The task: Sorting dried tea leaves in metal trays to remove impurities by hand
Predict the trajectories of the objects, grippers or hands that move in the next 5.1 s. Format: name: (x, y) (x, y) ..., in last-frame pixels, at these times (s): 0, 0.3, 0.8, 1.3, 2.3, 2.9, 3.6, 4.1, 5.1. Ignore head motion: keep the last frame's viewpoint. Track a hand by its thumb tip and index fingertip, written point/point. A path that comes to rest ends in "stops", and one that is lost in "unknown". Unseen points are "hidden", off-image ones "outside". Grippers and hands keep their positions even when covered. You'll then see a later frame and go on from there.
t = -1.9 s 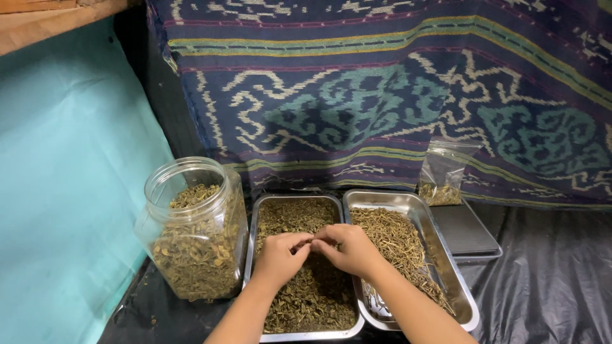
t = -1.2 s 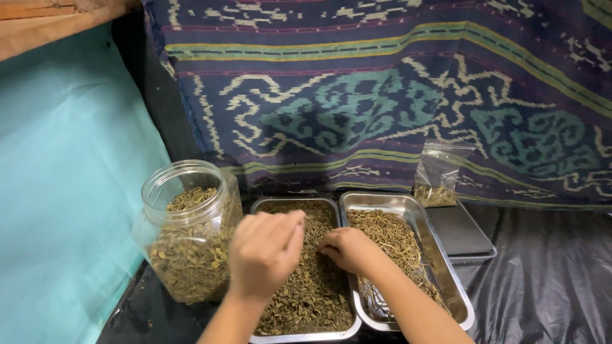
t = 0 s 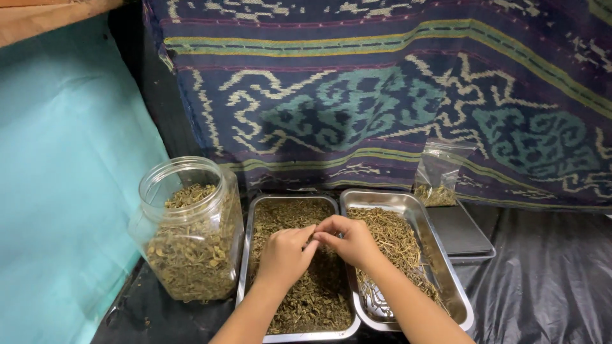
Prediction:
dried tea leaf piece: hidden hidden hidden hidden (320, 251) (324, 246) (183, 171) hidden hidden
left hand: (313, 241)/(313, 226) (305, 238)/(309, 234) (307, 245)/(306, 244) (268, 213)/(281, 215) (283, 219)/(296, 218) (315, 250)/(323, 247) (176, 184)/(170, 166) (291, 252)/(290, 223) (285, 228)/(285, 220)
right hand: (319, 237)/(317, 232) (320, 238)/(315, 235) (319, 245)/(316, 241) (332, 269)/(326, 258) (325, 253)/(322, 251) (327, 248)/(325, 243) (332, 256)/(324, 246) (332, 258)/(332, 250) (359, 233)/(362, 224)

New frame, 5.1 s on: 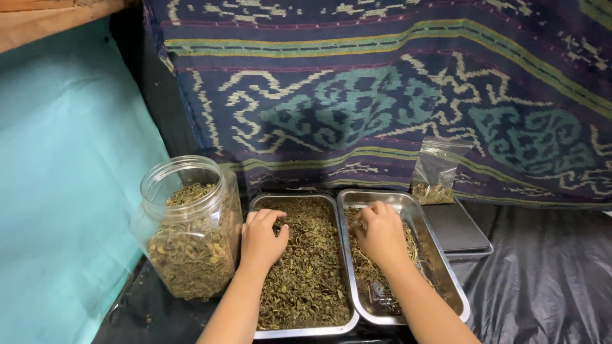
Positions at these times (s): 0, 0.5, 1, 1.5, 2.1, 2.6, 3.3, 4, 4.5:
left hand: (284, 226)/(285, 217) (288, 233)/(290, 231) (287, 235)/(291, 234) (286, 233)/(290, 232) (289, 232)/(292, 230) (298, 236)/(302, 228) (297, 239)/(302, 229) (293, 238)/(298, 231) (294, 237)/(300, 234)
right hand: (358, 231)/(360, 221) (335, 257)/(324, 254) (335, 272)/(328, 267) (326, 256)/(326, 253) (336, 236)/(330, 229) (324, 253)/(316, 243) (321, 258)/(314, 243) (332, 247)/(322, 243) (349, 228)/(345, 220)

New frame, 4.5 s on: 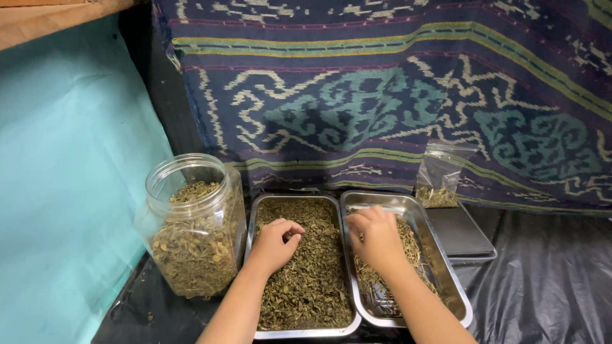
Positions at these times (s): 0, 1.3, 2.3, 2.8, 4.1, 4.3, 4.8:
left hand: (296, 238)/(302, 235) (314, 270)/(313, 238) (298, 237)/(301, 237) (299, 239)/(302, 238) (305, 261)/(296, 259) (303, 265)/(294, 261) (299, 265)/(294, 262)
right hand: (351, 230)/(347, 223) (332, 277)/(325, 265) (332, 254)/(330, 247) (329, 252)/(330, 251) (354, 229)/(351, 215) (335, 246)/(331, 236) (327, 262)/(333, 257)

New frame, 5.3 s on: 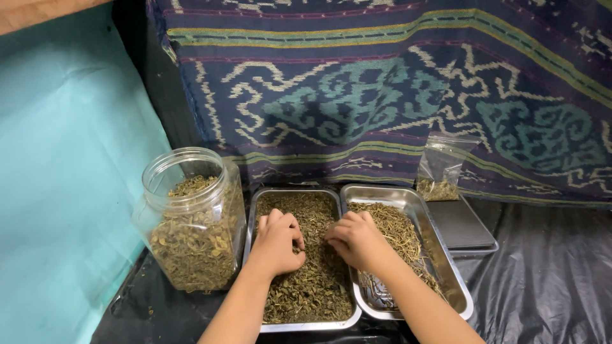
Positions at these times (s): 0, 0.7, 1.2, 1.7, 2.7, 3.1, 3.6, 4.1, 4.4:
left hand: (300, 255)/(296, 253) (292, 245)/(300, 229) (295, 244)/(301, 235) (309, 236)/(312, 236) (283, 227)/(287, 225) (301, 238)/(305, 235) (289, 238)/(297, 234) (294, 238)/(299, 234) (297, 240)/(300, 237)
right hand: (331, 244)/(333, 242) (327, 243)/(324, 241) (325, 249)/(325, 245) (324, 244)/(325, 240) (330, 234)/(337, 221) (316, 265)/(318, 246) (331, 250)/(330, 236) (317, 263)/(309, 244) (331, 236)/(328, 233)

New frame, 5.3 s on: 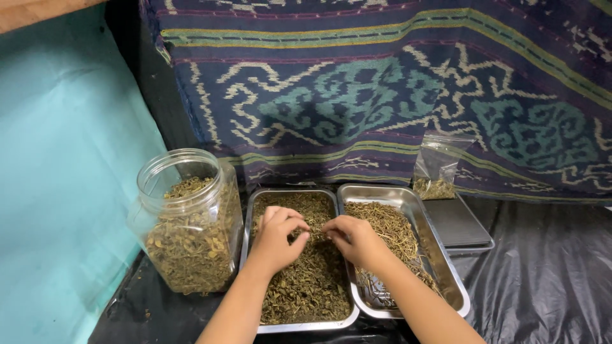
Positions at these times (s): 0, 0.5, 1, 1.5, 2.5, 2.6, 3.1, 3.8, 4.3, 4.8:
left hand: (306, 234)/(305, 232) (313, 234)/(311, 235) (300, 222)/(297, 225) (298, 226)/(297, 225) stops
right hand: (332, 237)/(325, 233) (327, 239)/(322, 232) (323, 260)/(321, 254) (327, 261)/(324, 254) (313, 264)/(308, 258) (315, 263)/(310, 257) (348, 225)/(343, 219) (339, 231)/(334, 225) (349, 221)/(347, 219) (354, 230)/(348, 218)

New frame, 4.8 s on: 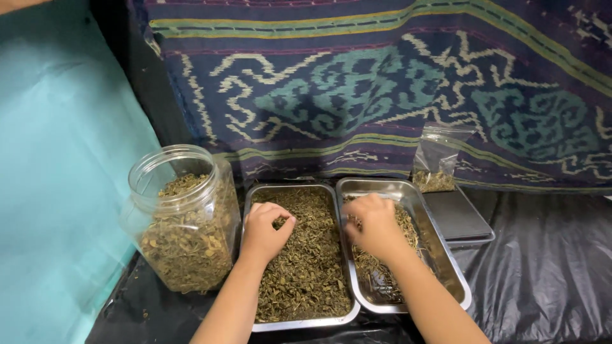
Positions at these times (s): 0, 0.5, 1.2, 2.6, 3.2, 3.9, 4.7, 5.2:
small bunch of dried tea leaves: (279, 223) (275, 221) (279, 223) (298, 233) (295, 229) (299, 230) (301, 225) (298, 225)
left hand: (291, 220)/(290, 221) (284, 221)/(282, 222) (287, 221)/(287, 223) (311, 231)/(311, 231) (306, 228)/(305, 226) (309, 230)/(309, 226) (310, 228)/(309, 218) (305, 221)/(306, 216)
right hand: (350, 226)/(344, 214) (328, 232)/(316, 219) (306, 258)/(304, 237) (318, 231)/(316, 222) (318, 243)/(314, 231) (321, 231)/(316, 223) (326, 231)/(311, 215) (322, 243)/(309, 228)

